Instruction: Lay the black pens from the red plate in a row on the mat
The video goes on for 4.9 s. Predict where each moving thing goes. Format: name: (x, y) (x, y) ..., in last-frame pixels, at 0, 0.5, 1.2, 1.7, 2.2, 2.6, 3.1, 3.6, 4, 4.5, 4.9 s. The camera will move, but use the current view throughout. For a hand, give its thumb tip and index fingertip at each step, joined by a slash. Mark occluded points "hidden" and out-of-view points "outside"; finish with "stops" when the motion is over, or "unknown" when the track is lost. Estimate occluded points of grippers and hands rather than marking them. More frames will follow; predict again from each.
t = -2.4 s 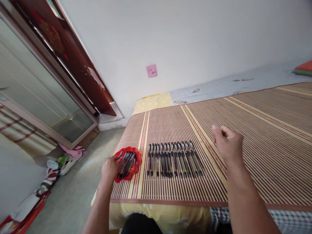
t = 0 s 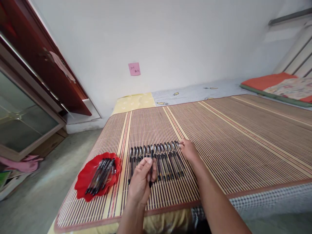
black pen: (151, 169) (152, 169) (153, 169) (153, 161) (156, 164) (157, 164) (157, 165) (159, 164) (155, 168) (154, 167) (157, 166)
pen refill with tip: hidden hidden hidden hidden hidden hidden hidden (163, 150) (178, 146) (158, 153) (160, 153)
left hand: (154, 158)/(154, 163) (154, 158)/(154, 162) (155, 159)/(154, 164) (157, 161)/(152, 161) (160, 161)/(156, 163) (159, 160)/(156, 166) (161, 161)/(158, 167) (163, 163)/(163, 170) (159, 161)/(159, 167) (157, 161)/(156, 165) (156, 159)/(158, 163)
right hand: (180, 145)/(178, 145) (181, 145)/(177, 143) (181, 145)/(176, 143) (159, 147)/(158, 148) (155, 151)/(157, 154) (155, 151)/(156, 153) (158, 152)/(156, 153) (163, 145)/(161, 142) (184, 133)/(183, 131) (161, 145)/(157, 144) (160, 144)/(157, 145)

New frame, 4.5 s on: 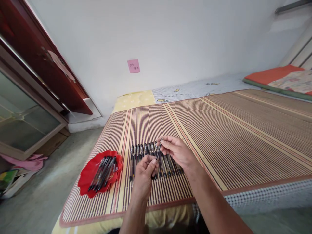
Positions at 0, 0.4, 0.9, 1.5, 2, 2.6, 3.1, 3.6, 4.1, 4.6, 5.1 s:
black pen: (155, 164) (157, 163) (158, 165) (192, 161) (188, 160) (187, 160) (186, 160) stops
left hand: (157, 158)/(156, 162) (156, 156)/(158, 160) (158, 157)/(164, 168) (183, 176)/(184, 166) (204, 196)/(200, 175) (205, 197)/(198, 173) (206, 198)/(199, 175) (193, 184)/(192, 170) (187, 180)/(189, 165) (189, 181)/(190, 168) (190, 181)/(191, 169)
right hand: (160, 142)/(157, 141) (159, 141)/(157, 142) (150, 151)/(153, 152) (183, 145)/(189, 149) (180, 146)/(184, 150) (181, 147)/(183, 150) (182, 148)/(182, 150) (184, 148)/(184, 151) (183, 149)/(185, 152) (183, 151)/(185, 153) (181, 151)/(185, 153)

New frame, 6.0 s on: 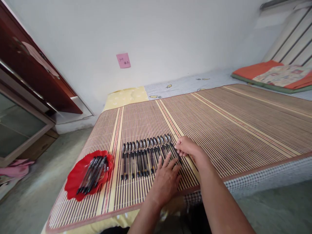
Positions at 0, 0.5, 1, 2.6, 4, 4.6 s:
black pen: hidden hidden hidden (83, 160) (151, 153) (148, 158)
pen cap: hidden hidden hidden (85, 154) (154, 141) (187, 125)
left hand: (181, 174)/(183, 166) (181, 175)/(185, 164) (180, 175)/(186, 167) (84, 163)/(85, 167) (154, 154)/(153, 161) (151, 154)/(149, 160)
right hand: (174, 147)/(177, 149) (174, 148)/(177, 149) (174, 147)/(177, 149) (182, 125)/(183, 130) (149, 142)/(152, 146) (186, 124)/(187, 122)

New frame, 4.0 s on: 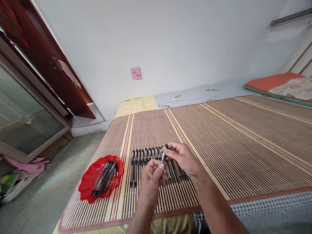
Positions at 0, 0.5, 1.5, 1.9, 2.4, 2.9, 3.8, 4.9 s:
black pen: (162, 161) (158, 166) (157, 163) (157, 164) (157, 164) (158, 167) (162, 166) (162, 169)
pen cap: (165, 150) (197, 136) (182, 147) stops
left hand: (165, 162)/(163, 170) (162, 162)/(159, 169) (161, 161)/(157, 167) (162, 161)/(158, 168) (162, 162)/(157, 166) (162, 164)/(155, 164) (165, 164)/(163, 171) (164, 166)/(165, 175)
right hand: (160, 150)/(162, 154) (197, 135)/(197, 133) (181, 146)/(181, 147) (181, 145)/(180, 146) (181, 141)/(181, 142) (157, 153)/(161, 154) (165, 155)/(164, 155) (199, 136)/(198, 135)

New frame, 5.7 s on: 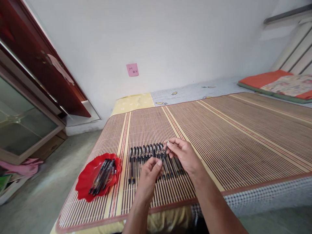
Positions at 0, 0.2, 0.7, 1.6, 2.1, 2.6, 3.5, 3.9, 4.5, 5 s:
black pen: (160, 166) (160, 165) (164, 168) (190, 162) (189, 162) (189, 162) (187, 161) stops
black pen: hidden hidden hidden hidden hidden hidden hidden hidden (102, 171) (138, 158)
left hand: (162, 160)/(162, 166) (160, 157)/(164, 167) (164, 159)/(169, 171) (207, 196)/(202, 175) (208, 197)/(202, 175) (207, 196)/(204, 178) (148, 220)/outside (95, 190)/(96, 191) (102, 174)/(99, 178) (140, 157)/(138, 158)
right hand: (165, 143)/(164, 145) (157, 149)/(158, 150) (157, 151)/(159, 152) (181, 147)/(182, 151) (183, 149)/(182, 150) (185, 151)/(185, 153) (208, 137)/(211, 136) (209, 136)/(212, 135) (210, 135)/(213, 135) (197, 129)/(194, 129)

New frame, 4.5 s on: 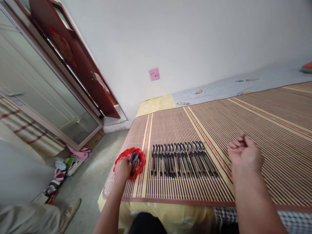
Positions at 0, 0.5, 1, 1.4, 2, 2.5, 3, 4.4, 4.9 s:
black pen: (131, 159) (159, 151) (179, 159) (181, 160) (178, 160) (177, 160) (179, 160) stops
pen cap: hidden (159, 139) (182, 144) (193, 138) (213, 140) (207, 144) (206, 143) (206, 143) hidden
left hand: (131, 162)/(129, 164) (161, 150)/(160, 151) (179, 154)/(182, 159) (183, 160)/(182, 165) (180, 158)/(181, 157) (179, 158)/(179, 158) (180, 158)/(180, 159) stops
right hand: (241, 136)/(244, 135) (220, 128)/(217, 128) (180, 144)/(179, 145) (193, 134)/(192, 139) (211, 139)/(211, 139) (206, 144)/(205, 143) stops

